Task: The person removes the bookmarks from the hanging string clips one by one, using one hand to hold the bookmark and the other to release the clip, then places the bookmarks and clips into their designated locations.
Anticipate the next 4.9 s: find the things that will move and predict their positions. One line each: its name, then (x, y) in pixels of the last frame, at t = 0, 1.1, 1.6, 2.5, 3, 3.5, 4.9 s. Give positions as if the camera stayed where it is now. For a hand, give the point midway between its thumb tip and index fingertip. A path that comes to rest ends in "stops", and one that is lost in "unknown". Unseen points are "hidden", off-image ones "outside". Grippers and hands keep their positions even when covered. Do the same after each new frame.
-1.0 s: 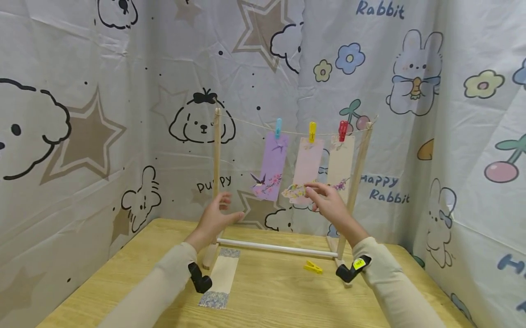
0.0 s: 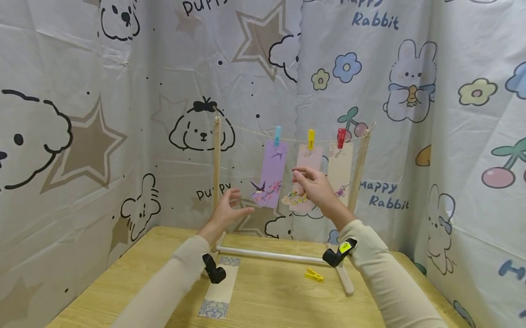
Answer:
right hand: (292, 170) (287, 132) (279, 125) (275, 133) (279, 135) (282, 134) (293, 127)

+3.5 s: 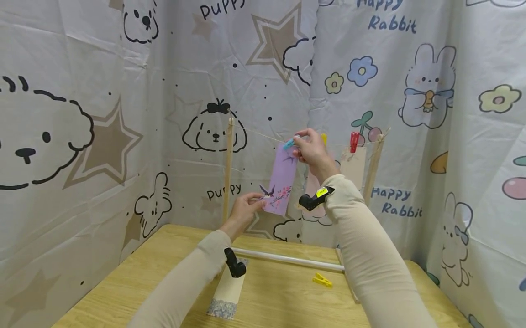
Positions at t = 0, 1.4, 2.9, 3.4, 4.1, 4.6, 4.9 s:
purple bookmark with swallows: (281, 180) (277, 179) (272, 179) (270, 182) (267, 186) (263, 188) (263, 191)
light blue clothespin: (288, 144) (296, 132) (290, 141) (289, 146) (289, 153) (292, 160) (294, 164)
left hand: (265, 199) (261, 197) (256, 199) (255, 202) (251, 207) (247, 208) (247, 211)
right hand: (294, 137) (305, 130) (297, 132) (294, 136) (294, 144) (296, 150) (298, 153)

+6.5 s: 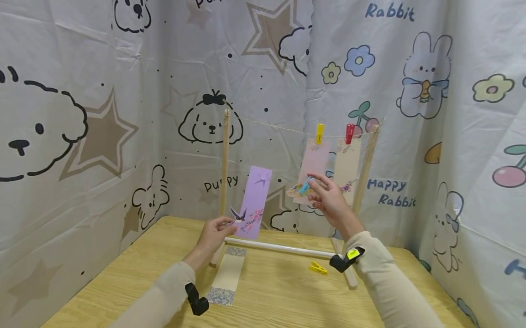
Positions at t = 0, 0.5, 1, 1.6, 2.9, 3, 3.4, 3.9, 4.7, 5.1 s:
purple bookmark with swallows: (254, 202) (249, 211) (246, 219) (242, 230) (238, 245) (236, 247) (233, 258) (231, 268) (230, 274) (230, 276)
light blue clothespin: (305, 188) (307, 199) (310, 209) (316, 221) (334, 261) stops
left hand: (237, 223) (232, 230) (230, 238) (225, 248) (219, 261) (218, 263) (217, 269) (215, 276) stops
right hand: (307, 176) (309, 188) (311, 197) (317, 210) (329, 248) (330, 249) (330, 253) stops

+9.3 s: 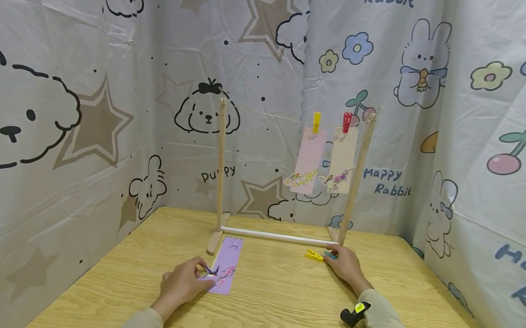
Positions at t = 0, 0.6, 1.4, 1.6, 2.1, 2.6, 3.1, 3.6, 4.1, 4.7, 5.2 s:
left hand: (213, 273) (213, 272) (213, 268) (213, 267) (218, 260) (225, 250) (238, 233) (245, 215) (253, 203) (261, 191) (269, 185)
right hand: (323, 249) (323, 249) (323, 249) (323, 248) (328, 241) (331, 233) (341, 219) (341, 203) (337, 191) (335, 173) (330, 156)

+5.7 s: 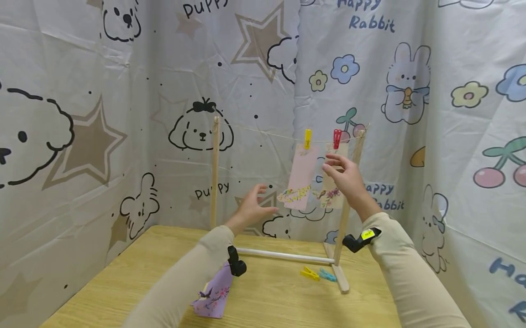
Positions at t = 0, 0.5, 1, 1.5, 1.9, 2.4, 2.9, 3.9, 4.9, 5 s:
left hand: (272, 196) (276, 197) (280, 196) (286, 197) (288, 199) (285, 199) (285, 199) (284, 199) (280, 196) (280, 196)
right hand: (322, 159) (317, 147) (314, 138) (310, 131) (306, 130) (304, 133) (305, 136) (306, 138) (309, 132) (310, 132)

